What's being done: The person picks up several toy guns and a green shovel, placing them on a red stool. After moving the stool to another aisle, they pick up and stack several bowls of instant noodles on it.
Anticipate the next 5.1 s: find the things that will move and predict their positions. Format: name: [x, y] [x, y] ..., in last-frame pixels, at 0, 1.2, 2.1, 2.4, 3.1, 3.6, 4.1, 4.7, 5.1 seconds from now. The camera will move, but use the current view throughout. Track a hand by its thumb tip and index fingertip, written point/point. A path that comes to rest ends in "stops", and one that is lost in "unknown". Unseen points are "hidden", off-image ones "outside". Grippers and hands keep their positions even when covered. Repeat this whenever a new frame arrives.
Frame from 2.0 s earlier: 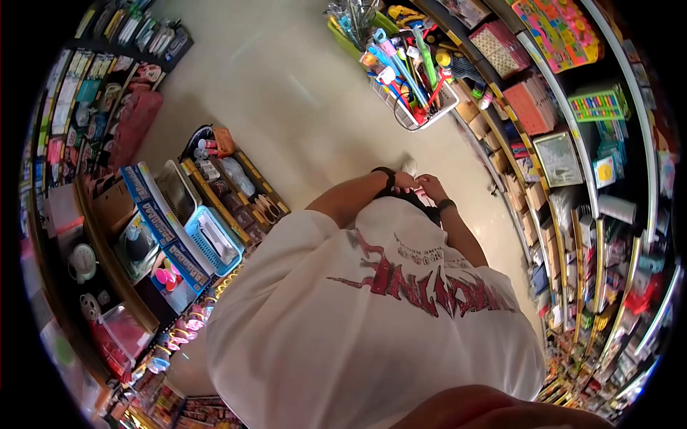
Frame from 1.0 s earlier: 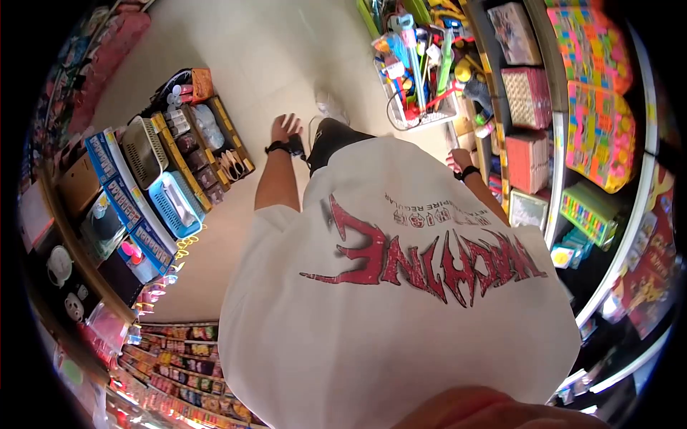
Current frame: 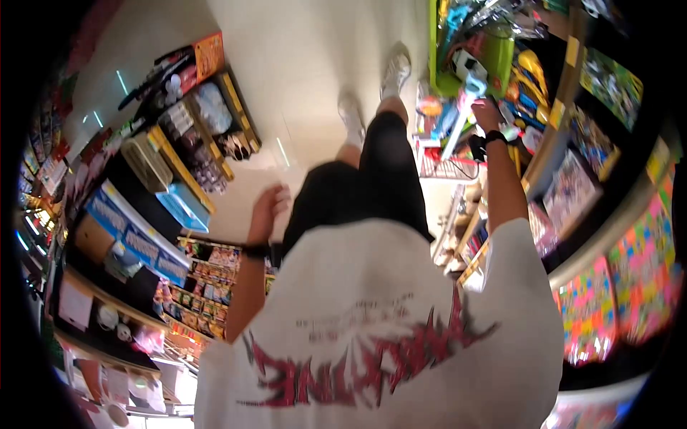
light blue and pink toy water gun: [463, 113] [508, 204] [408, 245] [407, 240] [353, 269] [401, 279] [369, 292] [308, 286] [284, 272]
left hand: [272, 191]/[283, 187] [280, 75]/[285, 87] [413, 372]/[422, 361] [386, 365]/[397, 363] [356, 356]/[366, 358] [367, 379]/[373, 380] [368, 391]/[370, 386] [339, 368]/[335, 365] [369, 360]/[355, 359]
right hand: [472, 104]/[475, 102] [515, 307]/[509, 302] [335, 348]/[349, 342] [333, 316]/[342, 314] [331, 323]/[344, 326] [332, 326]/[337, 338] [279, 338]/[285, 329] [244, 319]/[249, 310] [252, 308]/[252, 298]

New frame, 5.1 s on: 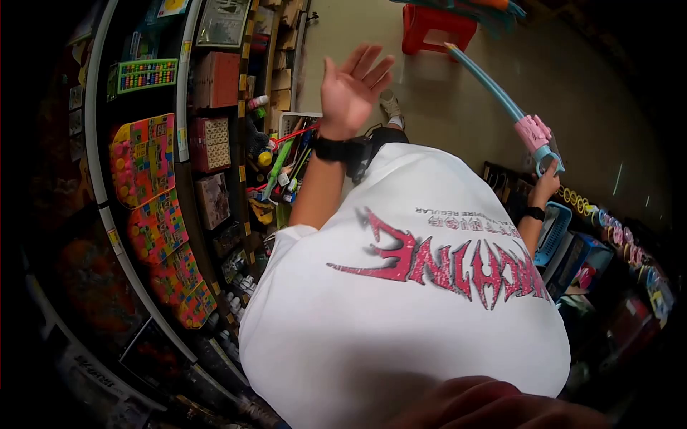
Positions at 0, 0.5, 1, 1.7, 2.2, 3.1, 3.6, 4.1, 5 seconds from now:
light blue and pink toy water gun: [509, 105] [488, 67] [481, 45] outside outside outside outside [458, 16] [465, 31]
bundle of toys with orange water gun and green shovel: [481, 5] [481, 5] [481, 5] [481, 5] [481, 5] [481, 5] [481, 5] [481, 5] [446, 23]
left hand: [324, 58]/[363, 47] outside outside outside [426, 93]/[428, 105] [431, 47]/[430, 57] outside [459, 10]/[457, 15] [439, 19]/[450, 20]
right hand: [555, 160]/[546, 163] [556, 107]/[550, 116] [559, 63]/[552, 75] outside/[538, 2] outside/[513, 6] outside [525, 1]/[522, 4] outside [447, 8]/[450, 18]

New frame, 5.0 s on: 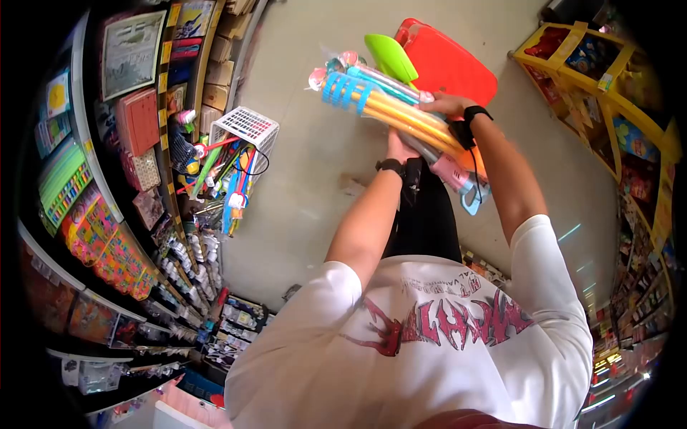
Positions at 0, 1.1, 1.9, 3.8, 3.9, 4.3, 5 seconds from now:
light blue and pink toy water gun: [421, 148] [329, 298] [224, 279] hidden hidden hidden hidden
bundle of toys with orange water gun and green shovel: [406, 115] [294, 266] [214, 267] [219, 193] stops
left hand: [393, 113]/[418, 109] [290, 271]/[297, 261] [212, 279]/[210, 267] [240, 261]/[244, 257] [256, 262]/[255, 260] [217, 261]/[221, 255] [302, 260]/[307, 243]
right hand: [419, 102]/[427, 98] [279, 283]/[290, 252] [203, 276]/[207, 259] [203, 247]/[206, 246] [212, 250]/[215, 251] [253, 263]/[258, 259] [357, 276]/[356, 269]

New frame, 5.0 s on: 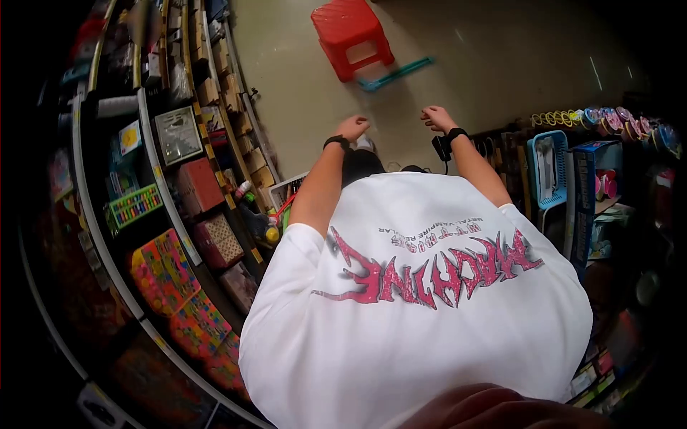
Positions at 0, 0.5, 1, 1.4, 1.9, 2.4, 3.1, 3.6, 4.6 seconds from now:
teal toy water gun: [396, 75] [396, 75] [396, 75] [396, 75] [401, 73] [404, 75] [416, 18] outside [237, 259]
left hand: [367, 125]/[364, 119] [374, 81]/[376, 77] [369, 62]/[369, 64] [379, 62]/[378, 65] [389, 75]/[388, 76] [387, 79]/[385, 78] [401, 15]/[398, 15] [386, 15]/[383, 16] outside
right hand: [424, 109]/[422, 112] [424, 69]/[424, 75] [404, 44]/[404, 49] [411, 55]/[411, 57] [400, 64]/[403, 65] [399, 61]/[400, 66] [424, 13]/[427, 19] [395, 8]/[389, 13] [297, 254]/[286, 256]

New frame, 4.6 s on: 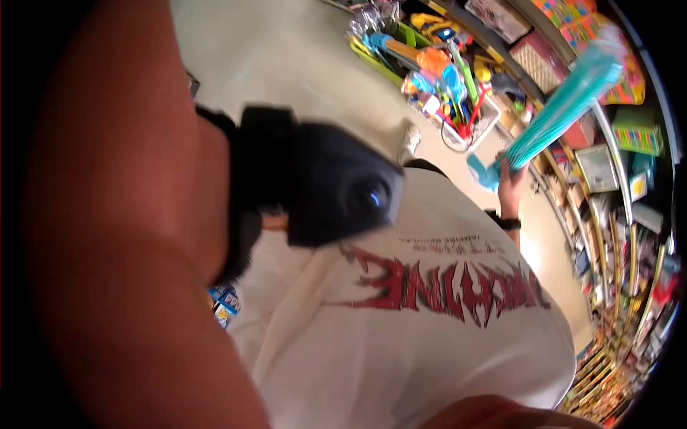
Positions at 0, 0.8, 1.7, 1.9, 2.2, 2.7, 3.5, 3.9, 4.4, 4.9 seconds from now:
teal toy water gun: [553, 118] [434, 63] [420, 35] [424, 19] [444, 23] [424, 22] hidden hidden hidden hidden
left hand: [193, 129]/[154, 104] outside [288, 68]/[290, 64] [285, 57]/[286, 52] [303, 39]/[303, 33] [290, 77]/[292, 71] [242, 169]/[243, 164] [339, 144]/[341, 146] [442, 95]/[441, 93] [474, 142]/[470, 143]
right hand: [503, 160]/[511, 150] [460, 92]/[464, 89] [433, 53]/[437, 53] [444, 30]/[443, 29] [425, 10]/[427, 10] [409, 44]/[412, 48] [296, 29]/[299, 33] [246, 61]/[251, 64] [292, 113]/[294, 113] [326, 171]/[327, 169]

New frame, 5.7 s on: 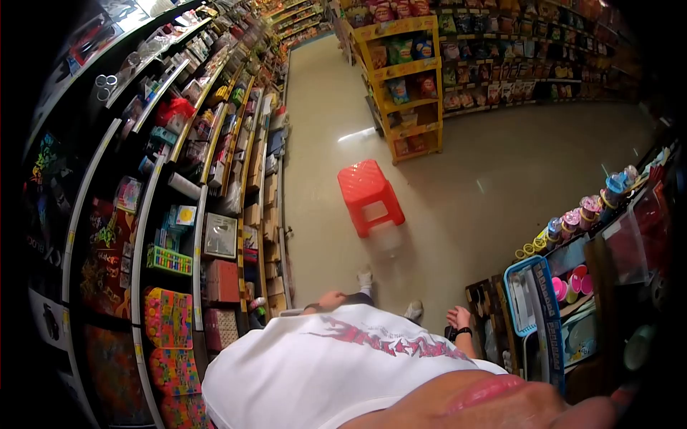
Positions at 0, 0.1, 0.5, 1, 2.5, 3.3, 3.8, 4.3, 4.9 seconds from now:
red plastic stool: [369, 196] [369, 196] [369, 196] [369, 196] [377, 182] [380, 157] [476, 145] stops
left hand: [343, 298]/[346, 295] [340, 295]/[343, 294] [332, 286]/[332, 285] [301, 269]/[304, 271] [339, 156]/[344, 159] [342, 83]/[349, 84] [344, 93]/[351, 97] [365, 92]/[370, 98] [420, 78]/[424, 84]
right hand: [456, 306]/[455, 306] [455, 305]/[452, 306] [448, 308]/[446, 308] [396, 253]/[396, 255] [375, 138]/[373, 140] [351, 98]/[354, 100] [361, 110]/[367, 112] [396, 118]/[400, 121] [463, 134]/[465, 136]

